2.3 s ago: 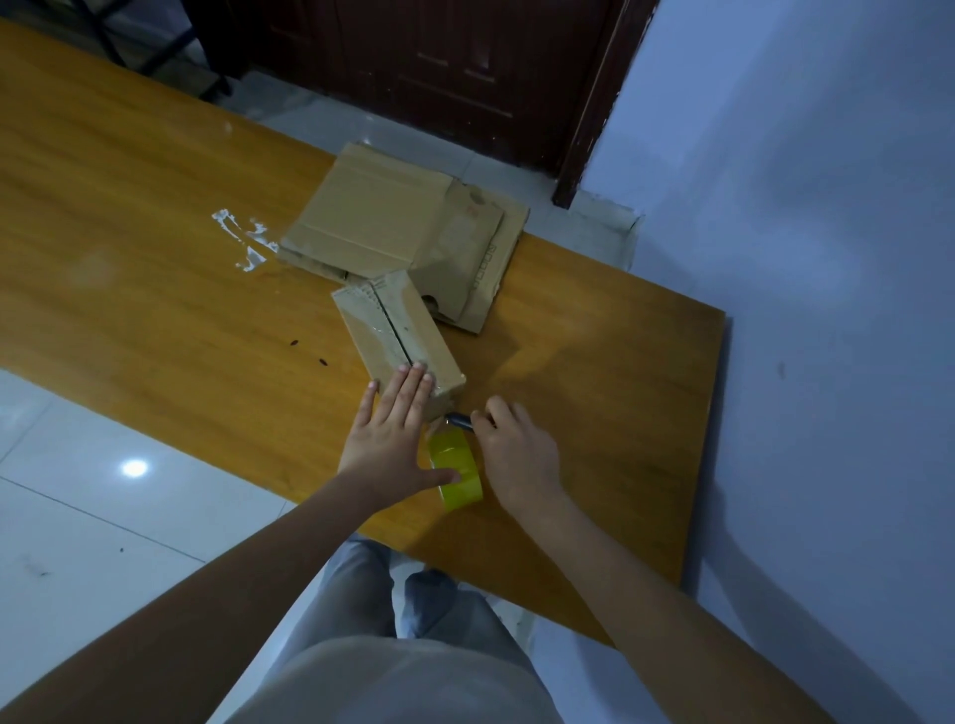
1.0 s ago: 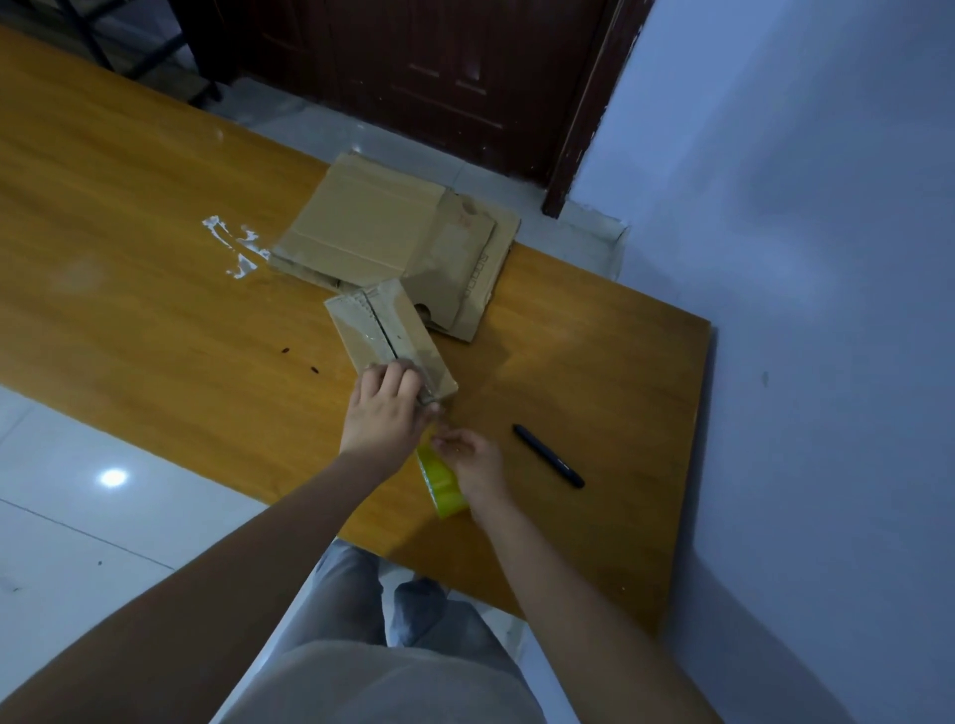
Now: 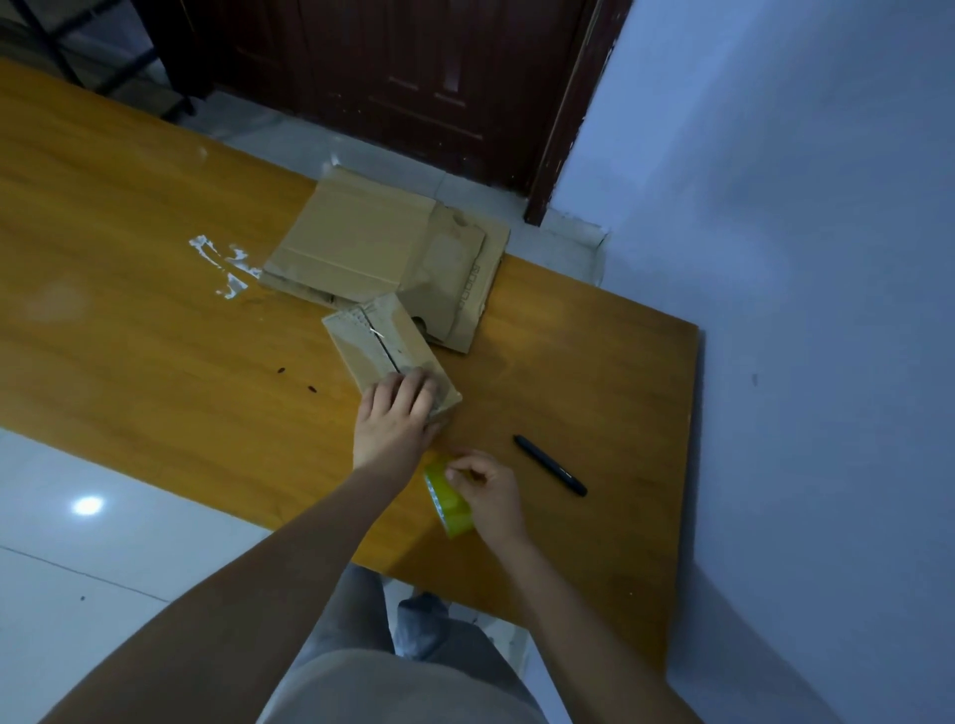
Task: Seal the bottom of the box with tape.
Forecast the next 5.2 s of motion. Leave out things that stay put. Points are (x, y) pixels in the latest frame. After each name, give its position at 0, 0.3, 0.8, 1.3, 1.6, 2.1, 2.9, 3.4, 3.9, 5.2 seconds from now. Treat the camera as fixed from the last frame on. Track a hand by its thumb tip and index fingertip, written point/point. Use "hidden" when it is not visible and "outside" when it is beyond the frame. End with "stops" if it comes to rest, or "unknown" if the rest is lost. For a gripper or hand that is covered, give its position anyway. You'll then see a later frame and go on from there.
small brown cardboard box: (391, 360) (398, 373) (390, 405) (392, 429) stops
yellow tape roll: (448, 499) (480, 485) (544, 440) (527, 442) (493, 426) (470, 409) (477, 434) (448, 494) (441, 490) (456, 515)
left hand: (433, 433)/(423, 387) (470, 427)/(445, 374) (456, 472)/(477, 424) (483, 390)/(511, 380) (512, 384)/(496, 380) (501, 348)/(474, 353) (504, 320)/(483, 330) (474, 333)/(450, 356) (471, 354)/(455, 370) (469, 353)/(459, 370)
right hand: (446, 474)/(440, 471) (479, 449)/(476, 447) (558, 410)/(559, 409) (548, 409)/(547, 406) (513, 382)/(511, 371) (503, 341)/(490, 350) (478, 392)/(468, 428) (440, 460)/(451, 514) (438, 446)/(426, 468) (464, 473)/(451, 488)

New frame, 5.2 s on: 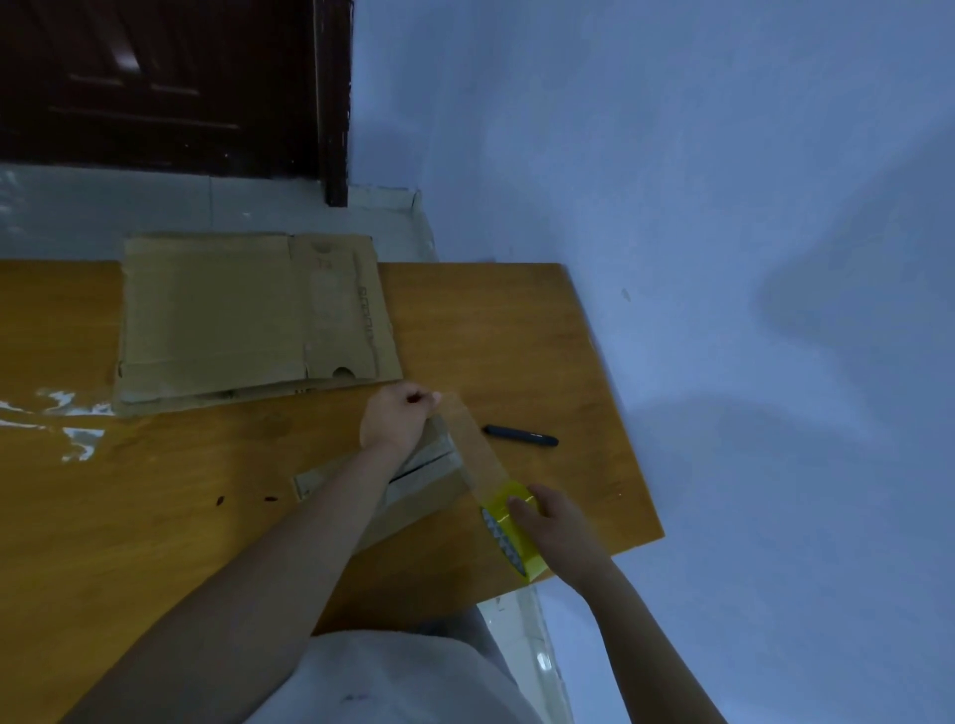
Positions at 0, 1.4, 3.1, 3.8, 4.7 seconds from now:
small brown cardboard box: (385, 484) (385, 484) (374, 476) (311, 457) (303, 456)
yellow tape roll: (516, 531) (499, 535) (468, 525) (415, 498) (423, 527)
left hand: (436, 387)/(433, 406) (430, 389)/(426, 405) (386, 394)/(387, 402) (372, 473)/(373, 441) (370, 456)/(387, 425)
right hand: (508, 495)/(503, 513) (494, 498)/(489, 516) (463, 498)/(458, 505) (412, 473)/(410, 491) (421, 506)/(408, 512)

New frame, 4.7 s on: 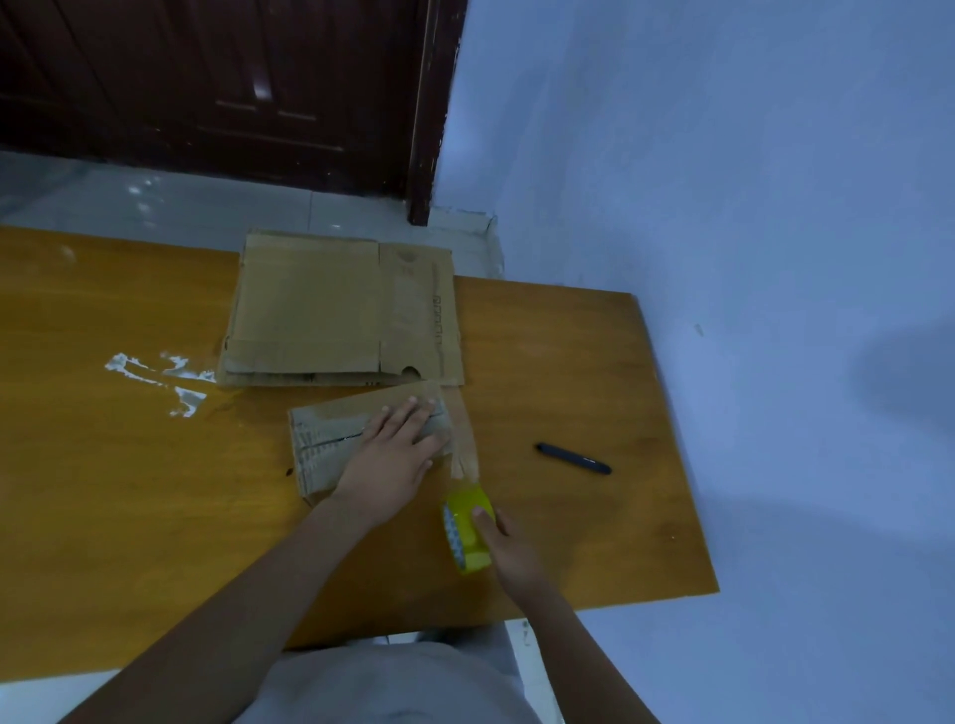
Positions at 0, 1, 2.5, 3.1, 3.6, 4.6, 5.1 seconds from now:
small brown cardboard box: (369, 442) (372, 431) (369, 434) (372, 434) (373, 432) (364, 418) (357, 419)
yellow tape roll: (470, 528) (464, 524) (463, 527) (463, 536) (458, 531) (464, 530) (518, 558)
black pen: (573, 458) (578, 453) (545, 492) (548, 504) stops
left hand: (430, 450)/(449, 424) (463, 529)/(432, 438) (462, 526)/(428, 435) (462, 520)/(431, 437) (449, 458)/(434, 434) (417, 465)/(425, 420) (421, 462)/(423, 421)
right hand: (471, 508)/(458, 511) (549, 462)/(558, 452) (544, 495)/(551, 497) (454, 484)/(451, 480) (453, 493)/(448, 487) (464, 491)/(461, 493) (508, 501)/(513, 511)

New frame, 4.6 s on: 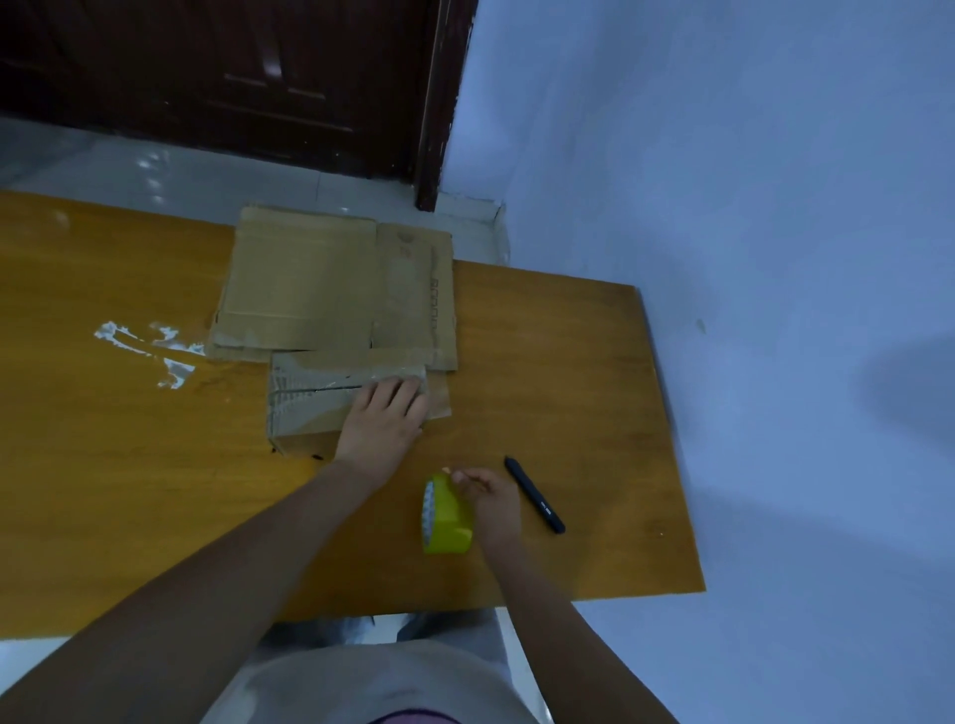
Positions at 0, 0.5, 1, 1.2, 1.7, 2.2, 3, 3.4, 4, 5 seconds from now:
yellow tape roll: (446, 515) (500, 546) (495, 511) (495, 512) (494, 496) (492, 488) stops
left hand: (402, 449)/(411, 403) (405, 446)/(409, 404) (400, 450)/(409, 402) (399, 450)/(410, 400) (401, 450)/(411, 402) (401, 451)/(410, 402) (398, 399)/(395, 385) (398, 400)/(400, 386) (394, 399)/(400, 385) (385, 395)/(398, 386)
right hand: (448, 477)/(445, 478) (493, 489)/(497, 499) (467, 435)/(473, 436) (472, 437)/(470, 437) (477, 427)/(468, 420) (470, 422)/(480, 414) (422, 390)/(409, 377) (437, 362)/(441, 352) (420, 347)/(413, 354) (426, 392)/(407, 369)

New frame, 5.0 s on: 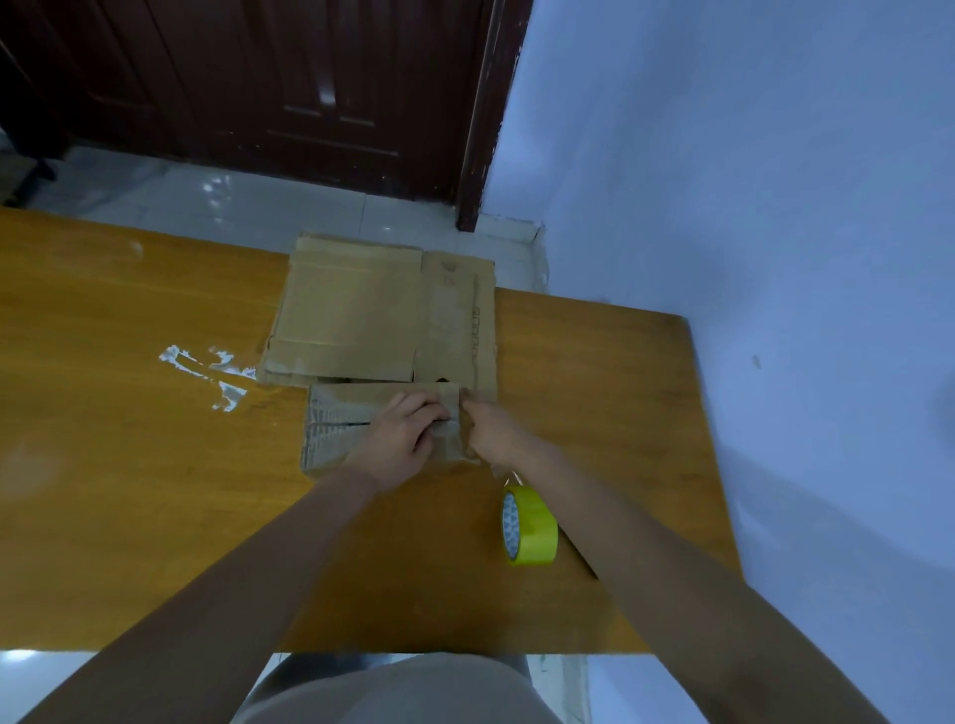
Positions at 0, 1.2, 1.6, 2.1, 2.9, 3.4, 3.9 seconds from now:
left hand: (428, 428)/(441, 418) (428, 426)/(445, 410) (428, 428)/(445, 410) (429, 428)/(446, 408) (428, 428)/(445, 407) (349, 381)/(356, 363) (285, 422)/(288, 432)
right hand: (467, 424)/(449, 399) (462, 460)/(474, 463) (463, 454)/(473, 450) (471, 449)/(473, 446) (465, 452)/(473, 436) (459, 355)/(457, 357) (427, 407)/(437, 395)

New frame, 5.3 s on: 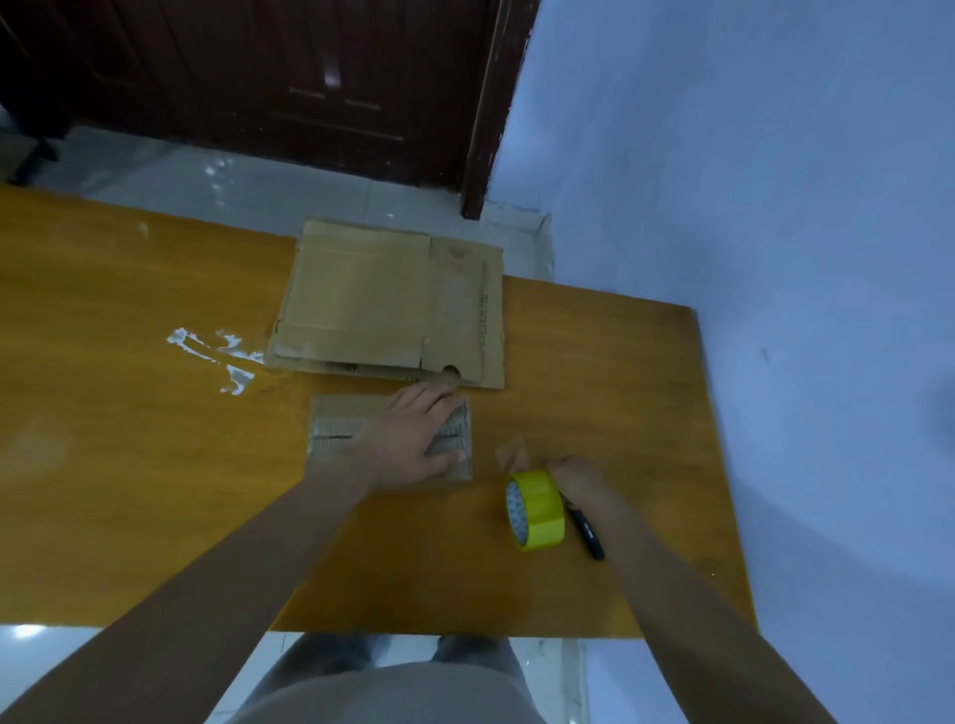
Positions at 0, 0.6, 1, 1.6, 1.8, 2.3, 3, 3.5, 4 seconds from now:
yellow tape roll: hidden hidden (527, 509) (544, 464) (548, 461) (535, 388) (507, 495) (493, 527) (484, 542)
left hand: (470, 451)/(464, 391) (464, 439)/(459, 393) (460, 439)/(457, 394) (527, 377)/(515, 389) (528, 349)/(519, 366) (486, 317)/(483, 324) (475, 319)/(470, 333) (471, 368)/(464, 365) (474, 371)/(469, 376)

